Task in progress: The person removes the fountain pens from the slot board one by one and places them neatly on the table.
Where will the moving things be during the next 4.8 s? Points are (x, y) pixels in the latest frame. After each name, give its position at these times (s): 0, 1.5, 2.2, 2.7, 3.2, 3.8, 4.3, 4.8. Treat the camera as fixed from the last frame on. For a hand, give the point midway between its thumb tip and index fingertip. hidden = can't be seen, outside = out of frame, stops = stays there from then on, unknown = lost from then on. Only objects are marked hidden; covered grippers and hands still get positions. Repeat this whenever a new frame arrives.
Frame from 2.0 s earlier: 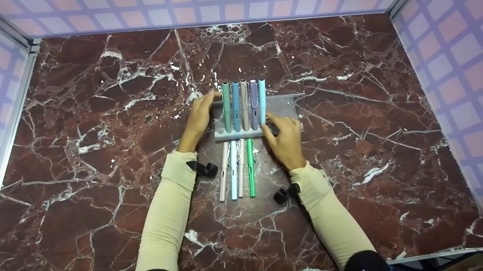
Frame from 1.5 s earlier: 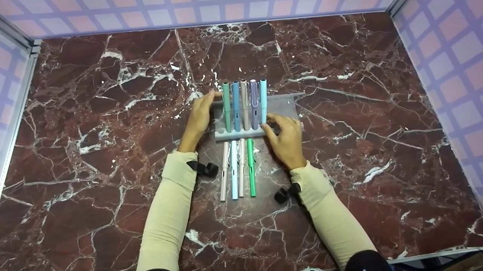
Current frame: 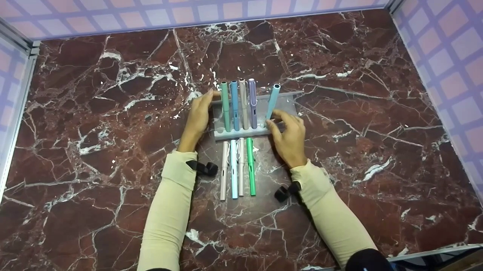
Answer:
light blue fountain pen: (272, 102) (307, 105) (324, 98) (330, 100) (332, 102) (327, 110) (323, 121) (318, 122)
right hand: (266, 114) (294, 107) (309, 104) (318, 105) (320, 109) (315, 117) (312, 126) (308, 128)

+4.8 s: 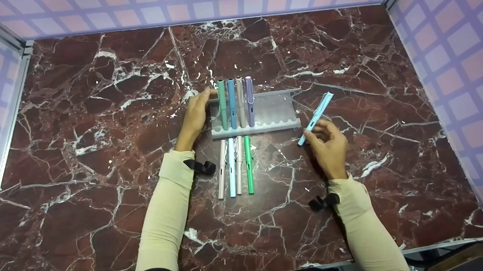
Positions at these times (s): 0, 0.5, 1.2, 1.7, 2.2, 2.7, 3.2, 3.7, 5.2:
light blue fountain pen: (315, 119) (288, 125) (263, 128) (263, 129) (263, 131) (263, 144) (263, 159) (262, 160) (260, 162)
right hand: (305, 125) (279, 131) (256, 133) (256, 134) (257, 136) (258, 150) (258, 165) stops

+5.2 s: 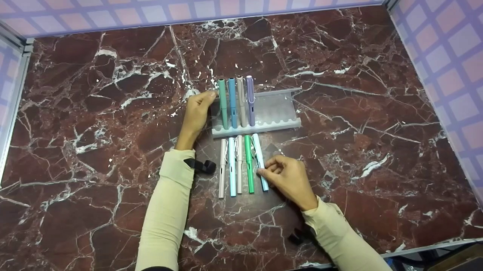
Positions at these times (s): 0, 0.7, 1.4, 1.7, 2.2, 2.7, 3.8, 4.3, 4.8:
purple fountain pen: (251, 100) (251, 100) (251, 100) (251, 100) (251, 99) (259, 102) (278, 101) (289, 101) (300, 100)
right hand: (258, 168) (265, 143) (256, 117) (251, 111) (250, 113) (253, 113) (271, 111) (280, 110) (289, 109)

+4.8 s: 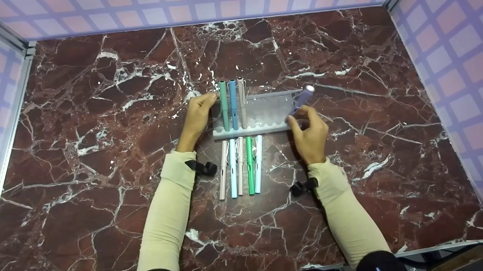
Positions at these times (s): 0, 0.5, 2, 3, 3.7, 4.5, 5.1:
purple fountain pen: (300, 102) (318, 103) (320, 126) (303, 127) (281, 127) (277, 138) (272, 163)
right hand: (290, 110) (306, 110) (310, 135) (294, 137) (274, 137) (272, 148) (268, 173)

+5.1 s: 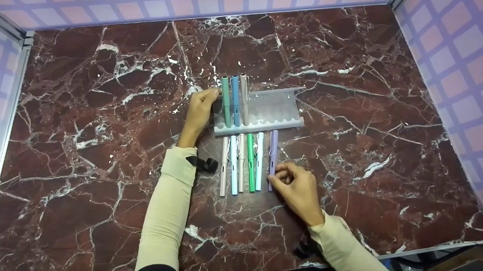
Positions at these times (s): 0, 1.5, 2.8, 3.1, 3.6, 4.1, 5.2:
beige fountain pen: (245, 99) (245, 99) (245, 99) (245, 99) (246, 99) (256, 100) (279, 96)
right hand: (269, 170) (266, 168) (251, 112) (245, 112) (244, 116) (248, 115) (269, 109)

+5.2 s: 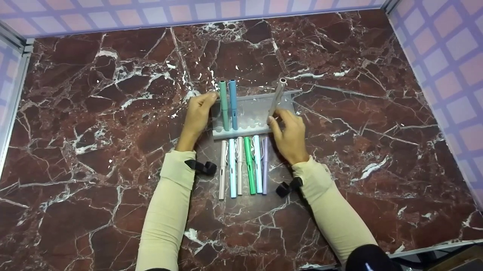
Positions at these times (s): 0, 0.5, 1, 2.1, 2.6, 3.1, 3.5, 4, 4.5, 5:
beige fountain pen: (276, 99) (293, 97) (315, 96) (321, 103) (322, 126) (309, 129) (284, 128) (283, 128) (281, 140) (280, 160)
right hand: (267, 112) (282, 110) (299, 110) (307, 117) (308, 139) (296, 143) (275, 142) (274, 143) (274, 156) (274, 177)

